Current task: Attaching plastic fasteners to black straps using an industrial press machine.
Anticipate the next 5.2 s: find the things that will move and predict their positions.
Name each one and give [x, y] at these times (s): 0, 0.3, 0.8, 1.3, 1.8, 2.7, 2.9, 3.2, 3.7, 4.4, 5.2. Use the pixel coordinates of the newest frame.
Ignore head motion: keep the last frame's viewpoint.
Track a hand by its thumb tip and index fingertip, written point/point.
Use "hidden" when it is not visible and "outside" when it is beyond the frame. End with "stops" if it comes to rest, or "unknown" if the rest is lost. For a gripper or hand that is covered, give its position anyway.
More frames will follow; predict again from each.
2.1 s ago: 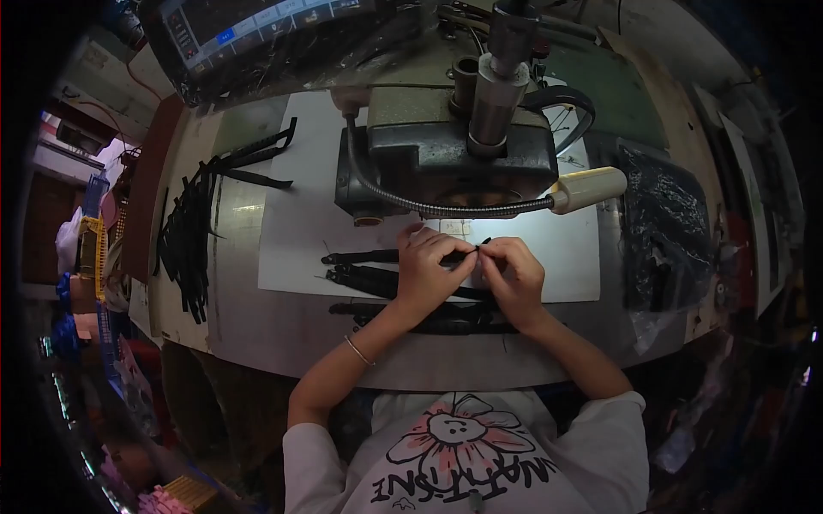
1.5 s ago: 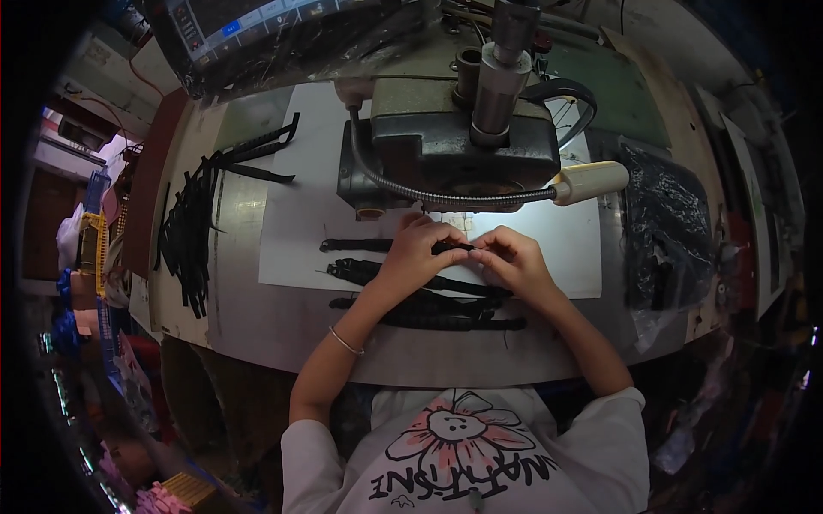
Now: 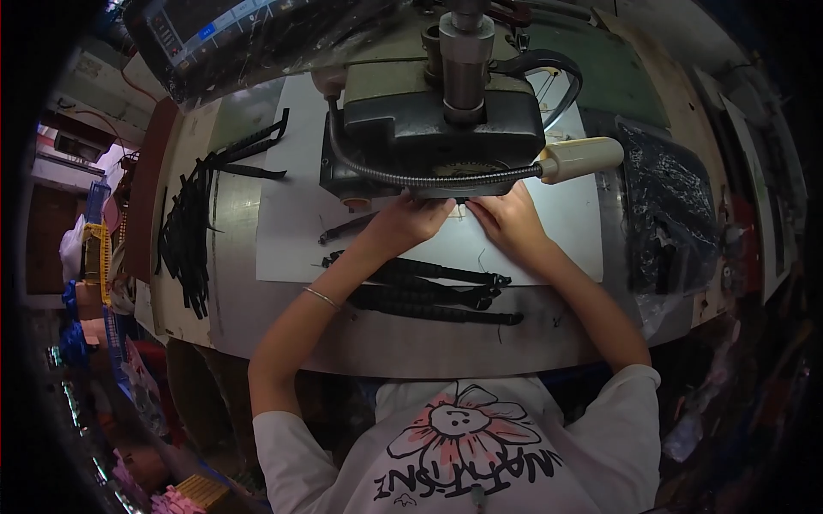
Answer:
black fabric strap: [375, 220] [374, 219] [363, 215] [363, 218] [361, 209] [373, 245] stops
black fabric strap: [247, 171] [247, 171] [247, 171] [247, 171] [247, 171] [255, 166] [232, 180] [243, 183] [383, 231] [396, 228] [385, 225]
small black plastic fastener: [467, 200] hidden hidden hidden hidden [490, 274] stops
small black plastic fastener: hidden hidden hidden hidden hidden hidden hidden [509, 126] [494, 134] [498, 231] [489, 230]
left hand: [435, 210]/[447, 197] [437, 209]/[450, 197] [425, 234]/[453, 211] [417, 240]/[457, 214] [415, 239]/[458, 215] [308, 181]/[306, 180] [263, 184]/[258, 172] [258, 182]/[255, 182] [412, 247]/[402, 234] [469, 251]/[478, 239] [461, 234]/[451, 226]
right hand: [474, 205]/[471, 193] [473, 205]/[473, 196] [473, 212]/[472, 200] [478, 216]/[480, 210] [476, 209]/[481, 203] [510, 254]/[505, 244] [497, 242]/[495, 237] [527, 176]/[527, 172] [491, 138]/[498, 135] [503, 230]/[497, 225] [494, 236]/[497, 235]

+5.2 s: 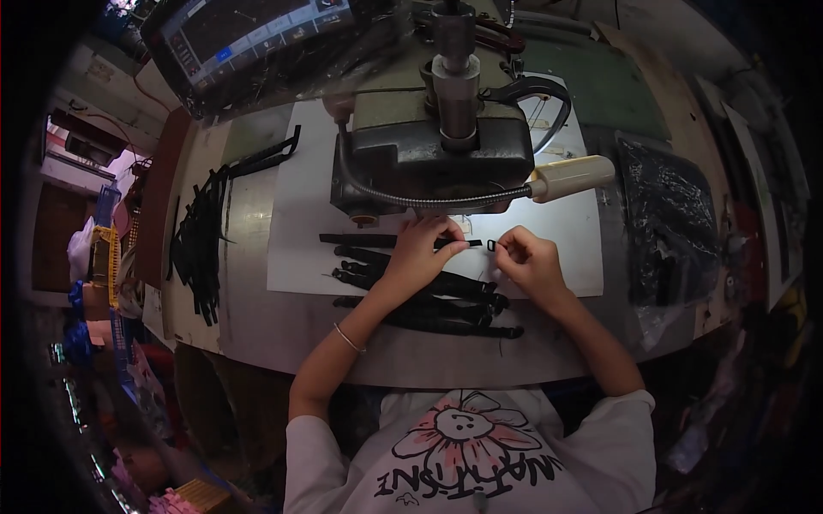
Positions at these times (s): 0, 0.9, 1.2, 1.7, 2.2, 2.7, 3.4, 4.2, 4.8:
black fabric strap: [392, 240] [388, 240] [384, 238] [381, 241] [381, 241] [382, 231] [385, 228] [391, 219] [391, 215]
small black plastic fastener: [491, 245] [475, 240] [474, 236] [470, 240] [476, 252] [473, 219] [468, 222] [471, 218] hidden
left hand: [464, 249]/[455, 241] [466, 246]/[461, 241] [459, 245]/[452, 239] [460, 253]/[452, 247] [460, 261]/[456, 250] [436, 233]/[446, 220] [434, 232]/[454, 215] [437, 229]/[452, 216] [431, 242]/[447, 211]
right hand: [496, 251]/[500, 250] [476, 249]/[485, 250] [475, 247]/[485, 246] [474, 249]/[478, 240] [474, 256]/[473, 248] [473, 215]/[478, 209] [474, 216]/[487, 206] [476, 222]/[478, 213] [478, 218]/[477, 211]

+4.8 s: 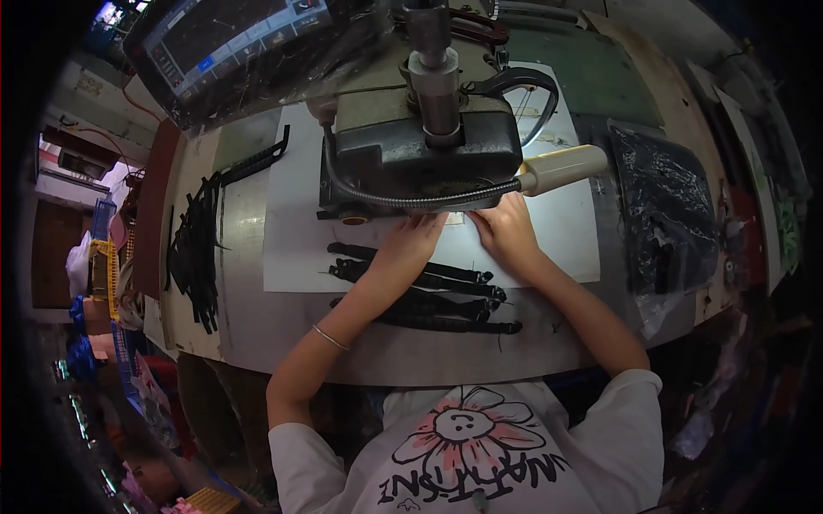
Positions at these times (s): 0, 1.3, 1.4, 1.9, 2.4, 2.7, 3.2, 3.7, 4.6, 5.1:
black fabric strap: [383, 215] [391, 216] [404, 213] [383, 215] [345, 292] [400, 243] [423, 245] [411, 241] [407, 242] [404, 241]
small black plastic fastener: hidden hidden [479, 214] hidden hidden hidden hidden [337, 233] stops
small black plastic fastener: hidden hidden hidden hidden [525, 139] [525, 139] [523, 142] [519, 238] [505, 253] [496, 244]
left hand: [426, 239]/[440, 208] [455, 252]/[474, 247] [458, 238]/[483, 240] [418, 280]/[429, 288] [282, 272]/[290, 282] [325, 230]/[323, 224] [378, 252]/[377, 237] [494, 246]/[491, 232] [486, 253]/[476, 245] [480, 247]/[471, 248]
right hand: [472, 214]/[470, 206] [477, 216]/[480, 209] [484, 221]/[488, 216] [350, 216]/[362, 213] [395, 263]/[402, 253] [482, 250]/[490, 245] [523, 143]/[514, 137] [511, 245]/[509, 236] [497, 250]/[494, 250] [491, 247]/[492, 245]

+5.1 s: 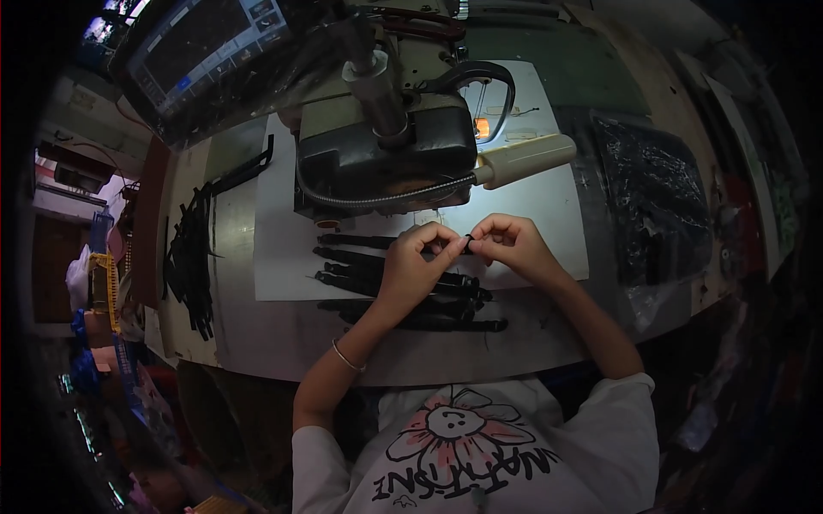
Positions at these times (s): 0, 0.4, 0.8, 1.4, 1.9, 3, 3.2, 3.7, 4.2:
black fabric strap: [386, 242] [389, 244] [372, 243] [373, 245] [372, 245] [369, 241] [367, 243] [362, 226] [366, 224]
small black plastic fastener: [468, 240] [482, 244] [473, 226] [452, 234] [450, 234] [442, 248] [436, 247] [438, 213] [436, 213]
left hand: [462, 244]/[454, 246] [465, 251]/[454, 241] [448, 239]/[440, 234] [454, 248]/[450, 244] [453, 245]/[448, 243] [444, 261]/[444, 243] [440, 256]/[436, 244] [410, 224]/[419, 208] [410, 225]/[423, 210]
right hand: [473, 244]/[474, 242] [492, 246]/[494, 245] [482, 231]/[489, 232] [463, 243]/[473, 242] [463, 243]/[469, 242] [458, 249]/[455, 248] [453, 249]/[452, 244] [445, 208]/[449, 199] [445, 208]/[454, 200]

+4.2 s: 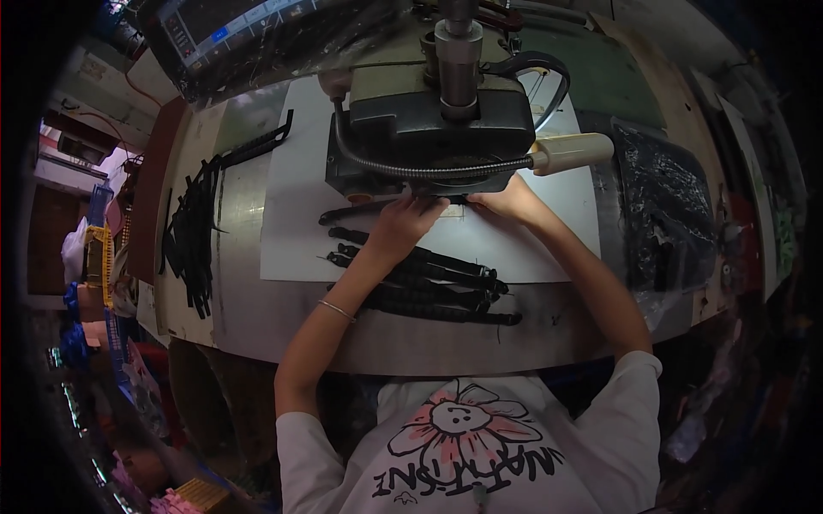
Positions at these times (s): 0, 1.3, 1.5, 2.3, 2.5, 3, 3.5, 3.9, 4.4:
black fabric strap: [383, 207] [392, 205] [395, 205] [395, 201] [396, 197] [384, 201] [411, 203] [380, 263] [397, 245]
small black plastic fastener: [465, 199] [468, 200] [467, 200] [468, 202] [469, 203] [470, 204] [469, 206] [485, 266] [477, 264]
left hand: [428, 212]/[443, 198] [436, 221]/[454, 202] [435, 228]/[460, 207] [440, 235]/[461, 205] [438, 235]/[460, 205] [421, 223]/[432, 206] [415, 212]/[409, 199] [372, 226]/[371, 216] [280, 153]/[280, 148]
right hand: [465, 198]/[474, 191] [474, 200]/[477, 194] [474, 201]/[481, 197] [475, 207]/[476, 196] [475, 203]/[479, 193] [478, 209]/[483, 198] [476, 202]/[479, 201] [494, 264]/[486, 250] [494, 223]/[489, 215]

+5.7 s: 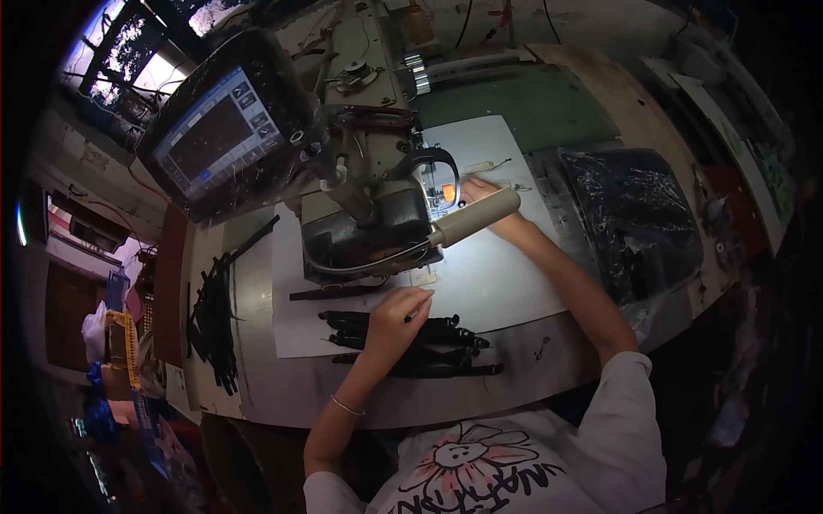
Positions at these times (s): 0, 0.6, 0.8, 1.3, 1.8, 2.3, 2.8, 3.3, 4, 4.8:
black fabric strap: [347, 292] [338, 291] [338, 291] [349, 300] [373, 307] [388, 307] [374, 302] stops
small black plastic fastener: [463, 202] [458, 295] [458, 308] [401, 317] [430, 318] [439, 305] [467, 288] [472, 274] [454, 271] [455, 283]
left hand: [425, 302]/[427, 292] [451, 300]/[451, 299] [442, 310]/[448, 311] [354, 308]/[348, 296] [383, 305]/[379, 297] [392, 306]/[390, 302] [431, 270]/[406, 252] [423, 284]/[415, 279] [446, 296]/[440, 293] [440, 291]/[433, 286]
right hand: [463, 198]/[465, 196] [461, 298]/[461, 286] [463, 307]/[464, 306] [402, 324]/[404, 318] [427, 325]/[430, 317] [441, 313]/[445, 308] [472, 287]/[477, 286] [475, 274]/[478, 278] [458, 266]/[467, 260] [460, 284]/[466, 284]

